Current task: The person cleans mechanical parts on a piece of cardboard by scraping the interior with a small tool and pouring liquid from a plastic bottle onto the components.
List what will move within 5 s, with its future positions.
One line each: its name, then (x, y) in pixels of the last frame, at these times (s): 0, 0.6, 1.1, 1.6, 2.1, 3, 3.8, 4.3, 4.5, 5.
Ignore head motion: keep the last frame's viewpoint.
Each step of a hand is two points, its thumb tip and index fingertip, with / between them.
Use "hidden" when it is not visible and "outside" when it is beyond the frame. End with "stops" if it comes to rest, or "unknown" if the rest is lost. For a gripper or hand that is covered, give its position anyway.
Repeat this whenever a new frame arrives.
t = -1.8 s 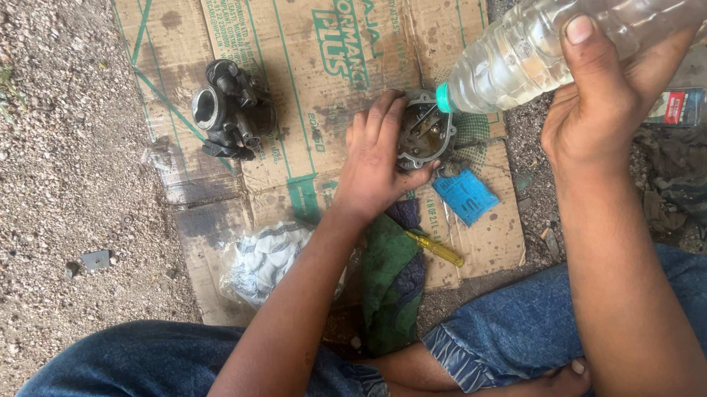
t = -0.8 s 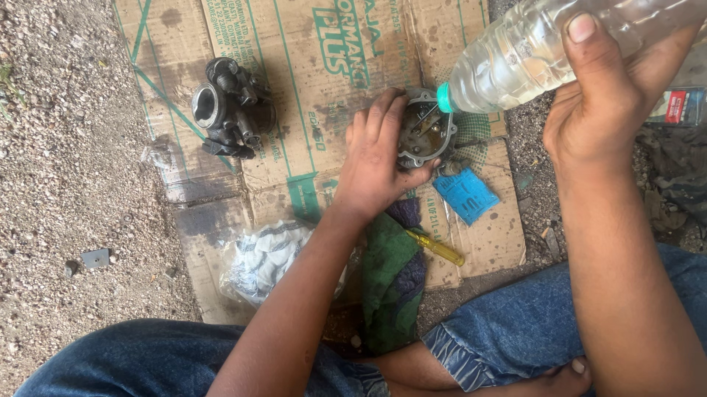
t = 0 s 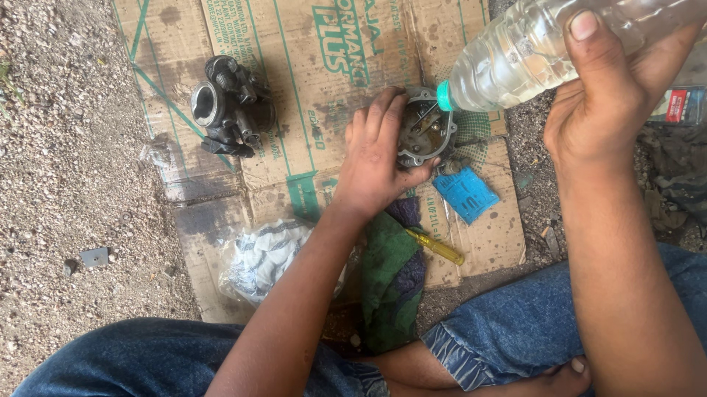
clear plastic bottle with green cap: (541, 47) (543, 48) (543, 46) (538, 47) (538, 44) (537, 44) (539, 45) (541, 43) (542, 42) (578, 32)
round metal housing: (421, 128) (421, 128) (421, 127) (422, 127) (422, 126) (423, 126) (423, 126) (422, 124) (421, 124) (412, 112)
left hand: (432, 169)/(400, 93) (431, 168)/(401, 93) (432, 168)/(400, 93) (431, 168)/(401, 92) (432, 167)/(401, 91) (433, 166)/(400, 92) (433, 167)/(401, 93) (432, 166)/(400, 91) (432, 164)/(397, 90) (423, 137)/(374, 80)
right hand: (583, 44)/outside (584, 47)/outside (580, 44)/outside (567, 43)/outside (570, 44)/outside (571, 43)/outside (577, 42)/outside (580, 34)/outside (580, 41)/outside outside

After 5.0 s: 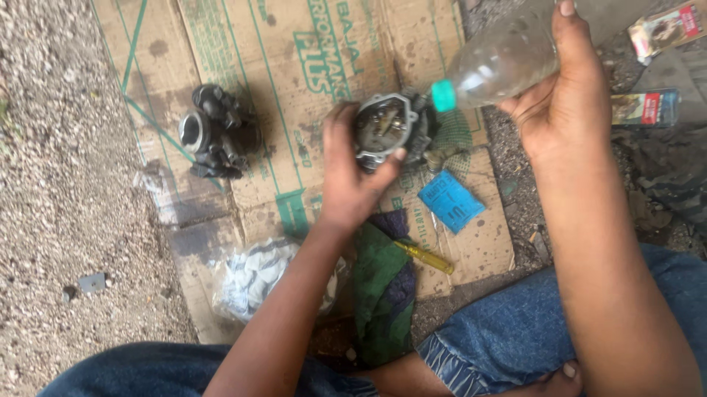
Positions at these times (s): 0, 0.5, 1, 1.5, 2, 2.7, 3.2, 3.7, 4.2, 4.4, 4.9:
clear plastic bottle with green cap: (528, 50) (553, 41) (559, 23) stops
round metal housing: (389, 130) (367, 106) (371, 110) (383, 116) (386, 121) (385, 120) (371, 136) (371, 140) (380, 132) (362, 131) (355, 127)
left hand: (401, 153)/(352, 102) (329, 105)/(329, 88) (391, 139)/(333, 69) (398, 155)/(343, 82) (398, 164)/(354, 87) (396, 158)/(356, 75) (339, 95)/(336, 77) (351, 97)/(345, 94) (361, 129)/(350, 88) (341, 125)/(332, 97) (324, 130)/(320, 81)
right hand: (568, 14)/(549, 5) (594, 21)/(524, 35) (601, 35)/(534, 59) (492, 90)/(476, 97) (431, 109)/(410, 96) (427, 117)/(409, 100) (421, 118)/(388, 114) (415, 108)/(389, 117) (420, 97)/(402, 100) (438, 83)/(426, 85) (440, 278)/(434, 255)

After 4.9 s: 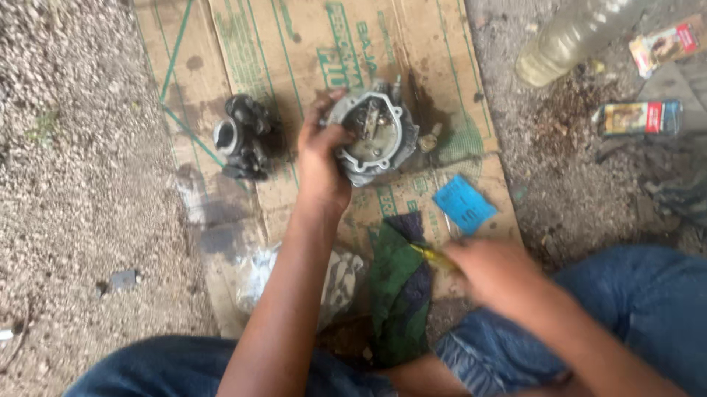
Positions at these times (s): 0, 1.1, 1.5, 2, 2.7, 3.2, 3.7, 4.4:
round metal housing: (372, 133) (395, 152) (399, 151) (402, 152) (412, 147) (411, 145) (410, 143) (362, 117)
small yellow screwdriver: (435, 257) (441, 181) (442, 171) (438, 178) (436, 186) (438, 177) (435, 178) (398, 137)
left hand: (344, 135)/(341, 92) (375, 152)/(378, 115) (382, 153)/(385, 116) (390, 156)/(393, 117) (397, 153)/(403, 113) (400, 155)/(404, 111) (400, 151)/(402, 111) (367, 111)/(343, 80)
right hand: (454, 281)/(448, 258) (448, 195)/(444, 184) (457, 179)/(450, 166) (458, 186)/(457, 172) (449, 206)/(450, 194) (457, 201)/(456, 183) (452, 199)/(452, 182) (408, 146)/(406, 137)

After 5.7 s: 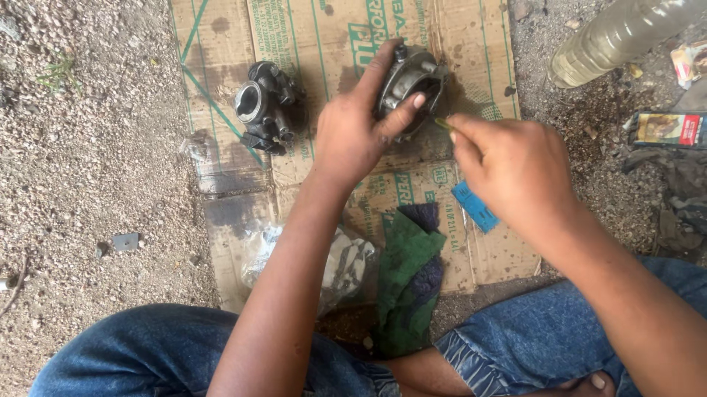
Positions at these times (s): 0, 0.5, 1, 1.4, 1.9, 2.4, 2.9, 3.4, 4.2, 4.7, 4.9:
small yellow screwdriver: (443, 124) (445, 126) (444, 124) (434, 140) (438, 139) (446, 138) (453, 130) stops
left hand: (424, 102)/(390, 37) (423, 105)/(391, 39) (426, 104)/(397, 40) (431, 105)/(402, 38) (431, 105)/(402, 37) (434, 107)/(406, 39) (432, 106)/(406, 40) stops
right hand: (453, 132)/(449, 117) (455, 134)/(443, 127) (463, 130)/(449, 113) (452, 153)/(436, 140) (455, 152)/(441, 141) (458, 148)/(446, 137) (467, 140)/(454, 128) (466, 142)/(453, 130) (475, 139)/(459, 121) stops

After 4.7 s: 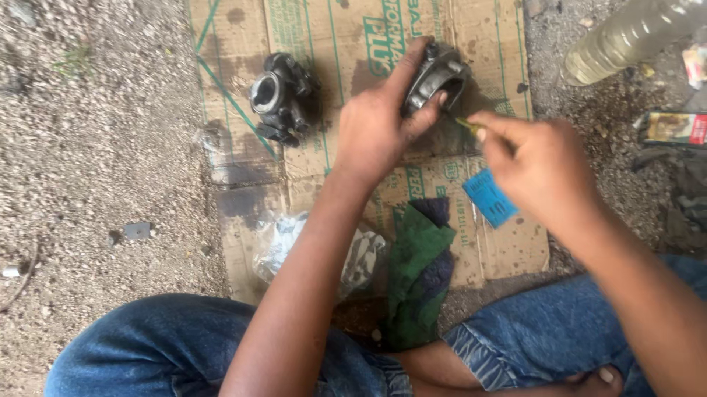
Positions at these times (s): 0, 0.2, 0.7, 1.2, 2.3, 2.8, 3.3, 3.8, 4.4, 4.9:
round metal housing: (437, 82) (439, 83) (437, 87) (426, 101) (407, 120) (407, 122) (412, 119) stops
small yellow screwdriver: (471, 127) (472, 127) (479, 123) (519, 109) (442, 152) (439, 156) (446, 152) (444, 151) (441, 154) (443, 149)
left hand: (449, 109)/(424, 44) (450, 107)/(426, 41) (446, 100)/(421, 39) (433, 100)/(413, 44) (425, 83)/(410, 80) (426, 87)/(410, 86) (432, 92)/(413, 92) stops
right hand: (484, 136)/(468, 118) (487, 138)/(472, 120) (495, 135)/(479, 121) (540, 117)/(526, 98) (456, 164)/(444, 147) (456, 167)/(441, 159) (459, 155)/(445, 152) (460, 153)/(448, 145) (455, 161)/(440, 152) (459, 152)/(444, 145)

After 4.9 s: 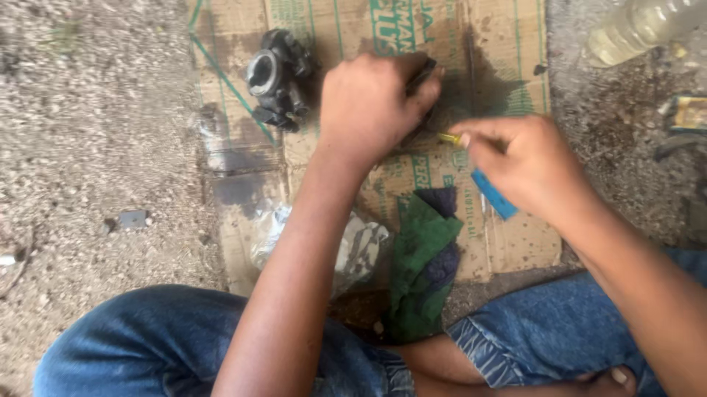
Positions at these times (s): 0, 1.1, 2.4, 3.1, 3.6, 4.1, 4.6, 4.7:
round metal housing: (420, 104) (416, 107) (415, 111) (415, 110) (416, 111) (408, 111) stops
small yellow screwdriver: (451, 139) (443, 155) (453, 149) (449, 154) (454, 149) (439, 145) stops
left hand: (439, 78)/(422, 77) (438, 79)/(417, 78) (435, 79)/(417, 76) (433, 78)/(415, 76) (434, 78)/(415, 78) (428, 75)/(412, 66) stops
right hand: (468, 142)/(452, 135) (459, 163)/(444, 151) (468, 158)/(452, 142) (466, 165)/(451, 150) (469, 159)/(452, 143) (448, 155)/(439, 137) (447, 157)/(438, 149) (453, 147)/(449, 137)

